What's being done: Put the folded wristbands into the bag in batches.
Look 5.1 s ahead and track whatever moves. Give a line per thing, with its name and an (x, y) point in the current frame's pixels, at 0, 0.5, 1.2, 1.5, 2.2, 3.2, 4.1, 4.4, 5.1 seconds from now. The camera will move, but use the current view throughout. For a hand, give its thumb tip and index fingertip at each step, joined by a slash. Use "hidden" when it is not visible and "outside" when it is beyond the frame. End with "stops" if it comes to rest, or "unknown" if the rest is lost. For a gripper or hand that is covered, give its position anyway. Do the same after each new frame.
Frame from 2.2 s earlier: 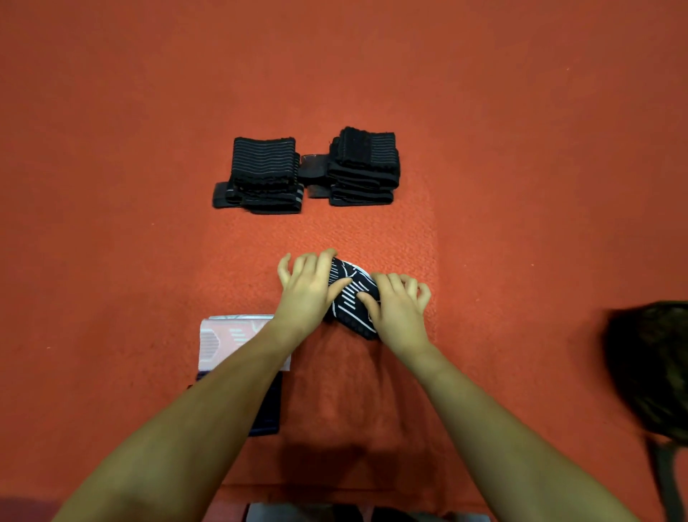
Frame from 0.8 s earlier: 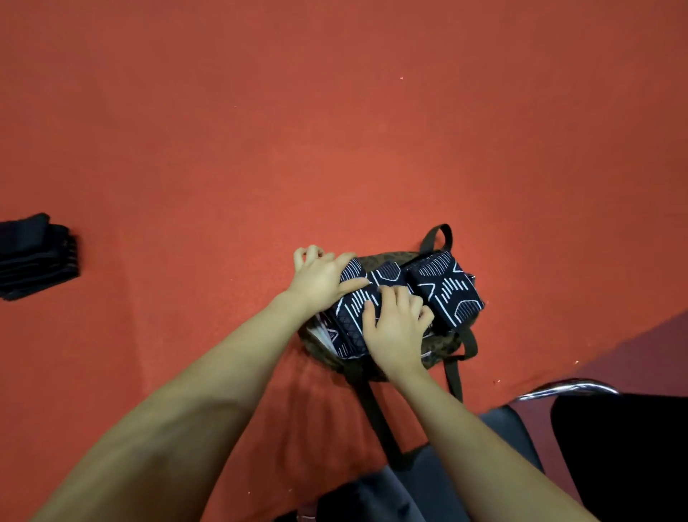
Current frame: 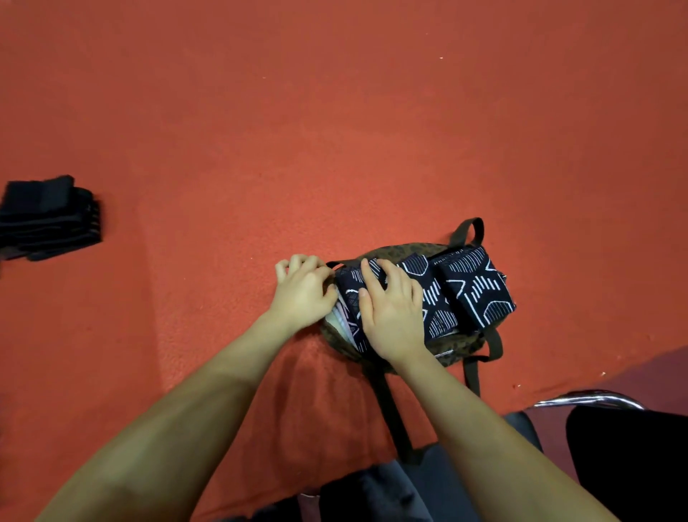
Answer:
black wristband stack with white geometric pattern: (358, 293) (357, 298) (367, 287) (393, 290) (390, 301) (390, 301) (390, 301) (398, 319) (393, 323)
olive leopard-print tote bag: (407, 308) (408, 310) (410, 307) (401, 309) (399, 314) (399, 308) (386, 311) (385, 306) (392, 293)
left hand: (337, 282)/(333, 271) (324, 283)/(315, 285) (331, 255)/(322, 252) (390, 210)/(382, 216) (404, 251)/(400, 239) (403, 217)/(396, 220) (460, 222)/(448, 220) (487, 292)/(487, 272) (465, 299)/(475, 271)
right hand: (364, 288)/(368, 266) (364, 293)/(367, 270) (370, 281)/(381, 265) (393, 275)/(421, 239) (423, 273)/(421, 257) (444, 257)/(471, 236) (483, 257)/(487, 256) (507, 255)/(499, 262) (540, 227)/(530, 235)

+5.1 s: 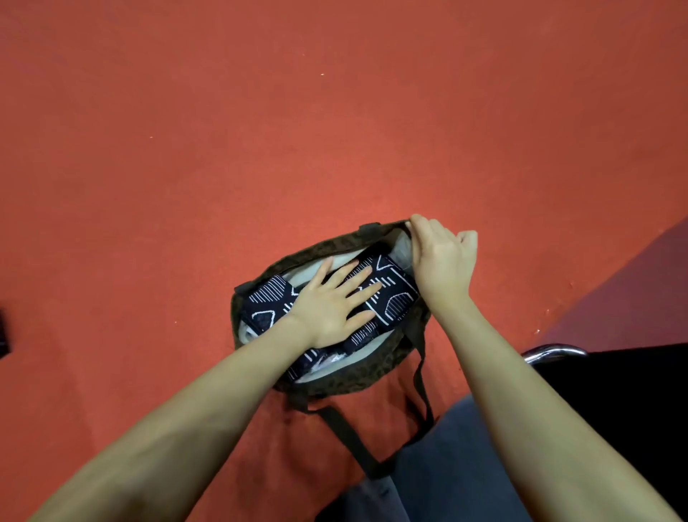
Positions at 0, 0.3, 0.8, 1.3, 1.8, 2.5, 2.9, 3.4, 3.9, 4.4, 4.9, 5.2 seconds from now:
black wristband stack with white geometric pattern: (312, 353) (309, 346) (295, 337) stops
pink wristband stack: hidden hidden hidden hidden outside outside outside outside outside outside (344, 288) (341, 309)
olive leopard-print tote bag: (332, 310) (336, 307) (348, 300) (350, 313) stops
left hand: (374, 308)/(381, 276) (337, 316)/(338, 287) (294, 346)/(300, 311) (260, 361)/(272, 310) (26, 420)/(26, 380) outside outside outside outside (75, 334)/(24, 293) (360, 253)/(329, 217) (350, 285)/(326, 255)
right hand: (417, 223)/(414, 231) (374, 252)/(379, 238) (341, 366)/(345, 358) (304, 358)/(309, 343) (54, 400)/(78, 384) outside outside outside outside (135, 330)/(165, 297) (369, 276)/(383, 281) (360, 303)/(378, 314)

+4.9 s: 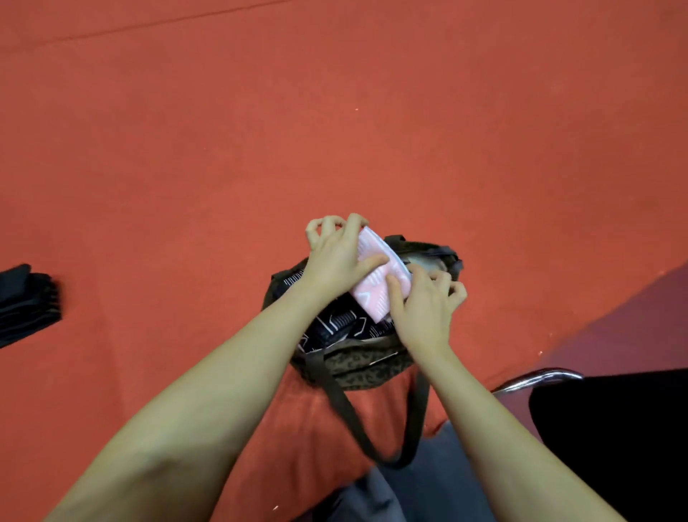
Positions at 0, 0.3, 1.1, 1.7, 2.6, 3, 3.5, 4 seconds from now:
pink wristband stack: (377, 274) (367, 301) stops
left hand: (389, 253)/(366, 222) (375, 284)/(355, 257) (363, 294)/(363, 263) (176, 323)/(175, 288) outside outside outside outside
right hand: (395, 273)/(405, 282) (382, 301)/(396, 313) (380, 296)/(386, 281) (209, 315)/(226, 299) outside outside outside/(1, 476) outside/(1, 481)

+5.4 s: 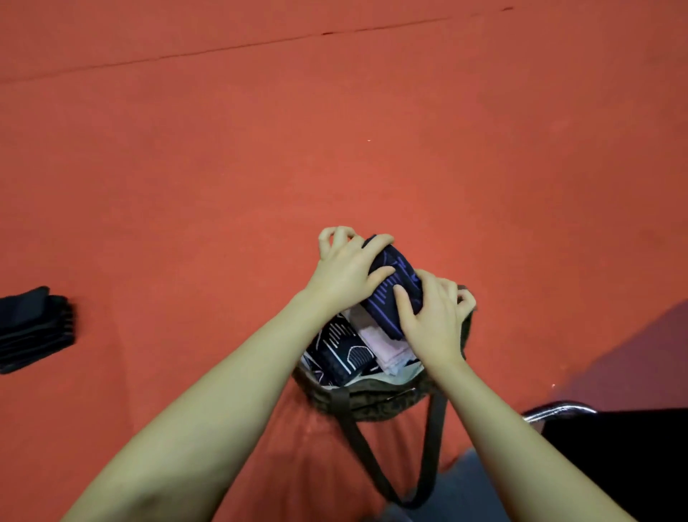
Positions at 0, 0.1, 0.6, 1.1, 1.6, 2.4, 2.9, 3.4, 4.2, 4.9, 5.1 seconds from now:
navy wristband stack with purple pattern: (391, 288) (415, 294) (439, 317) (437, 311) (435, 312) (424, 302) stops
black striped wrist wrap stack: (34, 328) (34, 328) (34, 328) (34, 328) (34, 328) (34, 328) (34, 328) (40, 332) (39, 352) (19, 374) (18, 372)
olive leopard-print tote bag: (380, 357) (380, 357) (380, 357) (370, 340) (361, 341) (390, 343) stops
left hand: (392, 261)/(386, 235) (417, 266)/(413, 241) (437, 302)/(422, 285) (430, 296)/(424, 273) (431, 315)/(436, 285) (240, 302)/(240, 285) outside outside/(8, 304) (15, 348)/(7, 316) outside (1, 374)/outside
right hand: (400, 283)/(409, 276) (422, 289)/(430, 283) (458, 289)/(462, 283) (458, 264)/(455, 278) (457, 257)/(448, 265) (282, 277)/(277, 267) (15, 302)/(21, 290) (18, 323)/(38, 307) (26, 352)/(46, 316) (17, 370)/(40, 347) (24, 364)/(35, 335)

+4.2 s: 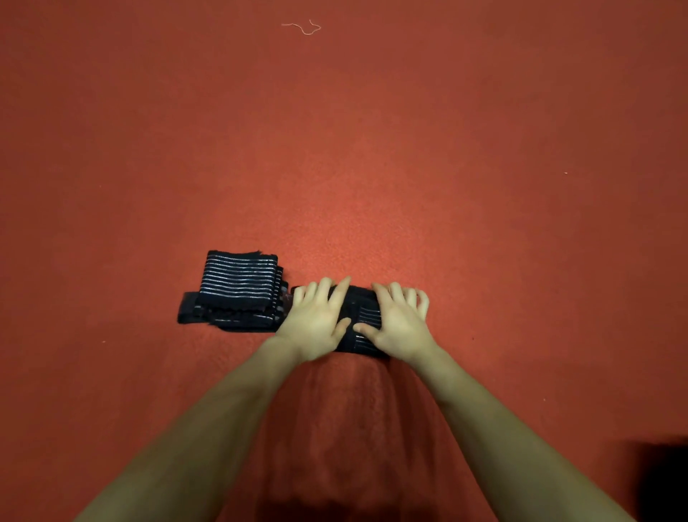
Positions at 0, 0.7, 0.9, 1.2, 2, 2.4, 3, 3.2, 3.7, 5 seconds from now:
black striped wrist wrap stack: (358, 321) (377, 361) (418, 383) (570, 429) outside outside outside outside outside outside
black striped wrist wrap stack: (240, 291) (240, 291) (240, 291) (240, 291) hidden hidden hidden hidden hidden (255, 294)
left hand: (352, 313)/(348, 270) (368, 368)/(364, 322) (417, 393)/(410, 339) (609, 460)/(585, 398) outside outside outside outside outside (230, 256)/(224, 231)
right hand: (354, 319)/(371, 281) (392, 369)/(398, 339) (445, 395)/(450, 355) (643, 472)/(643, 413) outside outside outside outside outside (253, 258)/(260, 239)

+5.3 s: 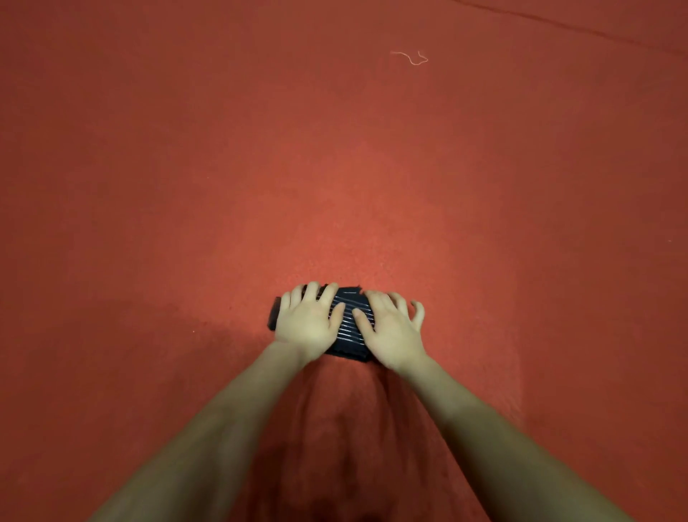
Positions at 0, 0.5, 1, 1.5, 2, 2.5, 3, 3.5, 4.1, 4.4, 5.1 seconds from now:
black striped wrist wrap stack: (344, 322) (350, 384) (352, 428) (354, 451) (380, 482) outside outside outside outside outside outside
left hand: (339, 299)/(333, 280) (345, 366)/(342, 336) (353, 422)/(331, 371) (354, 457)/(328, 399) (380, 483)/(357, 430) outside outside outside outside outside outside
right hand: (357, 307)/(362, 289) (360, 375)/(370, 345) (361, 431)/(374, 386) (354, 457)/(370, 392) (392, 487)/(403, 441) outside outside outside outside outside outside

